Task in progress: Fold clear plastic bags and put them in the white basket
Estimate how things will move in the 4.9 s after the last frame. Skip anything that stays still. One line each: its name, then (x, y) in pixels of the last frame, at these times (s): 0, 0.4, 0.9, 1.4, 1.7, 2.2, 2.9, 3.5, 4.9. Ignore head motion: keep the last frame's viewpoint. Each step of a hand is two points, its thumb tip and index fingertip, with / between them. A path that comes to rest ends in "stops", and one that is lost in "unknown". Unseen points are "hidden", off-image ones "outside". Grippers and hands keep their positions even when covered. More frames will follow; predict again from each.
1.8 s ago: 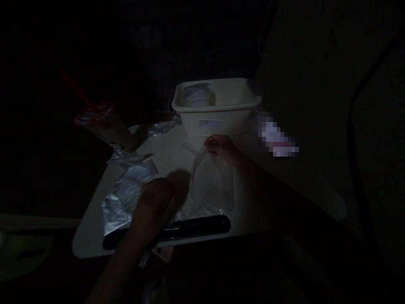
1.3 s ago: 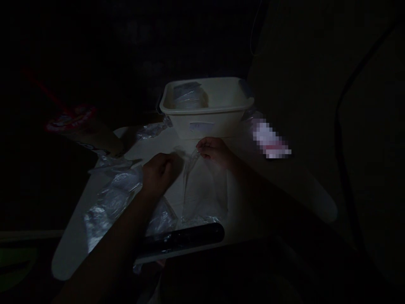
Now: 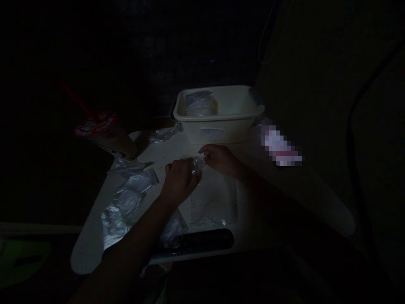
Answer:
clear plastic bag: (213, 196) (207, 197) (205, 198) (203, 197) (204, 196) (200, 195) stops
left hand: (200, 176)/(193, 162) (191, 174)/(190, 167) (191, 174)/(189, 169) (187, 167)/(189, 162) (188, 165)/(192, 162) (189, 178)/(186, 165) (184, 173)/(184, 164) (185, 179)/(190, 170) (183, 175)/(184, 167)
right hand: (206, 159)/(199, 155) (209, 159)/(202, 152) (212, 161)/(208, 166) (209, 165)/(204, 169) stops

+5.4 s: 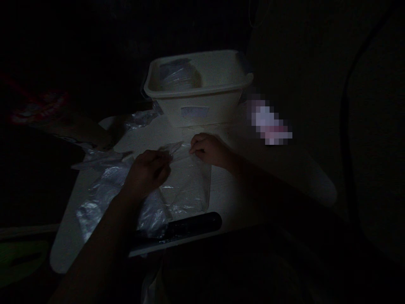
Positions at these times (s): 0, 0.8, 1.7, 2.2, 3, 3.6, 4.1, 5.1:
left hand: (168, 167)/(172, 160) (168, 169)/(171, 156) (168, 158)/(164, 154) (167, 159)/(164, 153) (170, 162)/(171, 157) (172, 163)/(172, 157) (168, 158)/(169, 157) (165, 162)/(168, 153)
right hand: (196, 151)/(189, 157) (196, 151)/(189, 156) (191, 146)/(187, 148) (194, 149)/(189, 151) (194, 152)/(190, 155) (193, 152)/(186, 153) (190, 157)/(185, 158) (189, 156)/(186, 157)

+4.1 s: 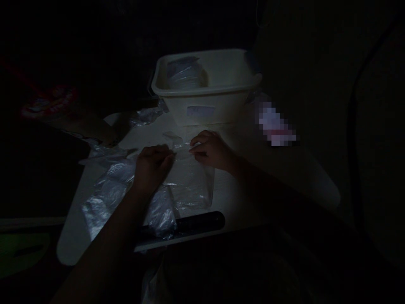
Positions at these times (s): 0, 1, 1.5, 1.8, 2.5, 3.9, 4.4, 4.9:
left hand: (172, 157)/(173, 155) (169, 160)/(172, 151) (169, 161)/(172, 151) (169, 160)/(172, 151) (169, 159)/(170, 150) (168, 158)/(170, 153) (172, 162)/(177, 152) (189, 167)/(195, 151)
right hand: (194, 155)/(189, 157) (193, 155)/(190, 156) (193, 155)/(190, 156) (193, 154)/(190, 156) (194, 154)/(191, 156) (201, 148)/(193, 148) (212, 138)/(203, 139) (210, 190)/(207, 163)

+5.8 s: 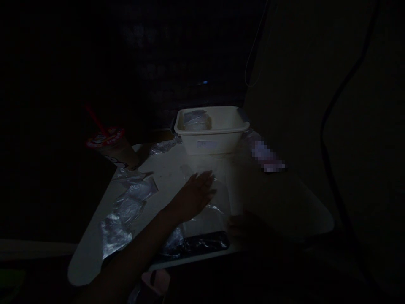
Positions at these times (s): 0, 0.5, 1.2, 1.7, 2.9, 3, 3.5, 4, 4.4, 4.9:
clear plastic bag: (205, 211) (207, 215) (213, 220) (211, 219) (209, 197) stops
left hand: (212, 196)/(215, 178) (188, 264)/(198, 229) (195, 236)/(203, 225) (186, 223)/(192, 215) (188, 214)/(188, 201) (188, 215)/(186, 201) (208, 209)/(202, 190) (205, 212)/(199, 190) (211, 211)/(196, 189) (210, 204)/(202, 186)
right hand: (237, 248)/(225, 241) (233, 250)/(228, 249) (245, 234)/(230, 224) (240, 219)/(231, 210) (228, 195)/(228, 199) (228, 195)/(225, 192) (227, 194)/(226, 186) (197, 212)/(193, 190) (213, 203)/(211, 182) (213, 201)/(212, 181)

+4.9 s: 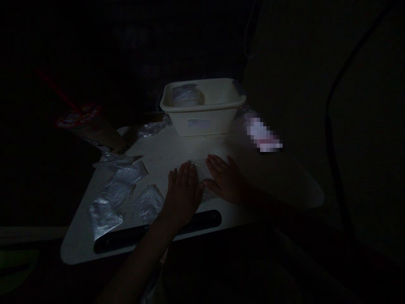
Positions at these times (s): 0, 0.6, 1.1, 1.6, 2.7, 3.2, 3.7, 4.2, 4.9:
clear plastic bag: (200, 179) (199, 179) (198, 180) (198, 178) (197, 176) (202, 165) (198, 167) (196, 166) (199, 173)
left hand: (202, 186)/(194, 168) (204, 188)/(192, 169) (204, 189)/(192, 169) (213, 208)/(218, 198) (188, 168)/(191, 171) (180, 158)/(184, 159) (189, 163)/(190, 162) (186, 162)/(186, 164) (180, 167)/(182, 165)
right hand: (205, 182)/(205, 163) (206, 178)/(203, 159) (204, 181)/(205, 161) (210, 169)/(205, 159) (231, 136)/(212, 146) (220, 138)/(204, 149) (212, 160)/(205, 157) (211, 157)/(209, 161) (216, 158)/(215, 158)

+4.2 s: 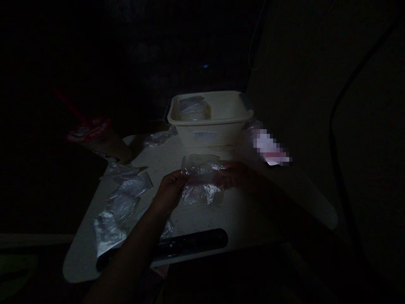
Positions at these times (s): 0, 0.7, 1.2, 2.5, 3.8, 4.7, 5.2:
clear plastic bag: (202, 180) (205, 187) (211, 185) (208, 185) (198, 191) (200, 172) (200, 176)
left hand: (192, 176)/(192, 177) (187, 180)/(188, 179) (196, 182)/(200, 168) unknown
right hand: (218, 171)/(215, 175) (223, 172)/(222, 172) (230, 161)/(225, 160) (213, 187)/(215, 167) (196, 167)/(189, 160) (205, 174)/(207, 176) (207, 175)/(207, 175)

